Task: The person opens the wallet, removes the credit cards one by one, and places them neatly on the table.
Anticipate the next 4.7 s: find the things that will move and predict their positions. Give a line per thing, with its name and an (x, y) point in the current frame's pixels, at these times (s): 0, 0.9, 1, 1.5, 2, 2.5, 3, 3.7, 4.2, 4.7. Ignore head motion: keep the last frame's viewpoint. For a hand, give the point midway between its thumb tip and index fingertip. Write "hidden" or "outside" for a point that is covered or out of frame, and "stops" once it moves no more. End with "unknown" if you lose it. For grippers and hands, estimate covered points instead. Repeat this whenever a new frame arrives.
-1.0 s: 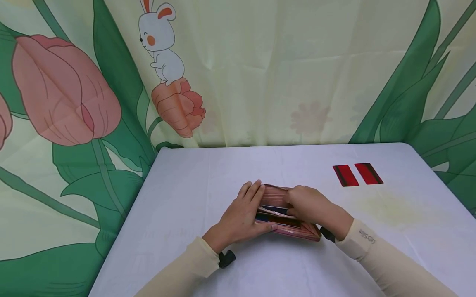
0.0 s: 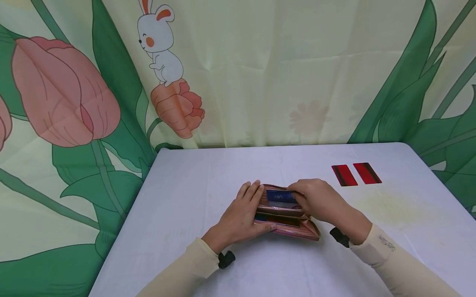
blue card with white lettering: (282, 197) (313, 183) (320, 183) (353, 187) (362, 199) (360, 202) stops
right hand: (293, 196) (332, 185) (338, 185) (366, 187) (376, 200) (375, 207) (376, 210) (371, 197) (346, 183) (319, 182)

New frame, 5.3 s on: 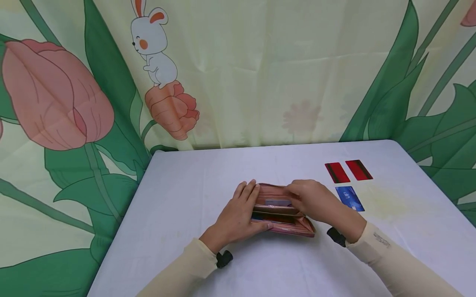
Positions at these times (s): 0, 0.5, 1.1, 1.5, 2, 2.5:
pale lavender card: (278, 203) (278, 203) (279, 206) (279, 207) (277, 201) (289, 186)
right hand: (288, 199) (288, 205) (287, 207) (289, 209) (291, 203) (307, 189)

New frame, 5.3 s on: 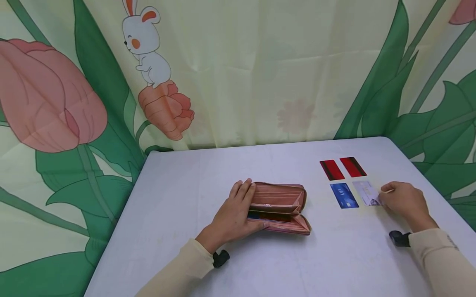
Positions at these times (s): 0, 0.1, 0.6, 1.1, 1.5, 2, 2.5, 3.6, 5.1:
red card with black stripe: hidden hidden hidden hidden hidden hidden (268, 216) (268, 210) (357, 206)
right hand: (390, 195) (390, 193) (389, 185) (358, 179) (318, 187) (282, 222) (281, 224) (283, 215) (372, 208)

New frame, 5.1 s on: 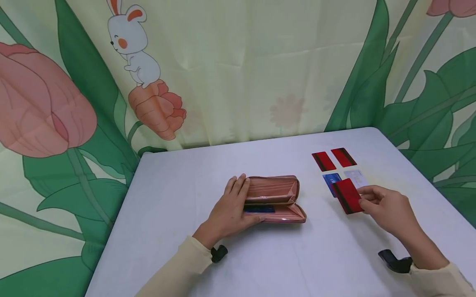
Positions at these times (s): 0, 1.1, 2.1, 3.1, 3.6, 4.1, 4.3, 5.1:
red card with black stripe: (348, 196) (353, 213) stops
right hand: (363, 198) (370, 214) (362, 197) (291, 197) (269, 212) (268, 216) (268, 214) (273, 207)

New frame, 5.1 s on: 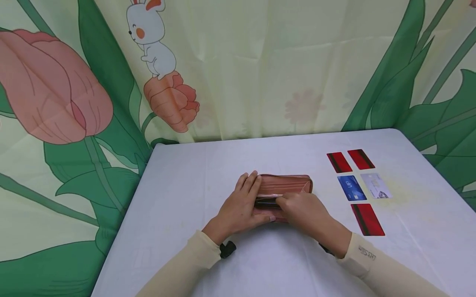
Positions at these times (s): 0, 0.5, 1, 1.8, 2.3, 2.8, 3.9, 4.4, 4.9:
blue card with silver stripe: (270, 204) (294, 192) (339, 182) (393, 204) (394, 214) (394, 216) stops
left hand: (269, 197) (270, 198) (269, 198) (270, 198) (270, 198) (269, 198) (270, 196) (268, 192) (263, 188)
right hand: (285, 207) (310, 195) (359, 188) (414, 212) (417, 223) (413, 206) (320, 191) (296, 198) (298, 193)

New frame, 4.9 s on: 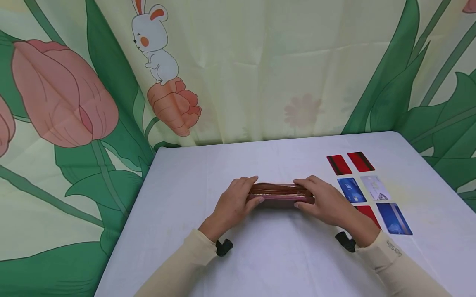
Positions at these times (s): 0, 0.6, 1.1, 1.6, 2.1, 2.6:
pink zip wallet: (280, 196) (278, 193) (271, 187) (254, 179) stops
left hand: (262, 189) (252, 184) (241, 179) (227, 175) (229, 175) (229, 179)
right hand: (298, 195) (302, 186) (301, 177) (282, 168) (280, 167) (278, 171)

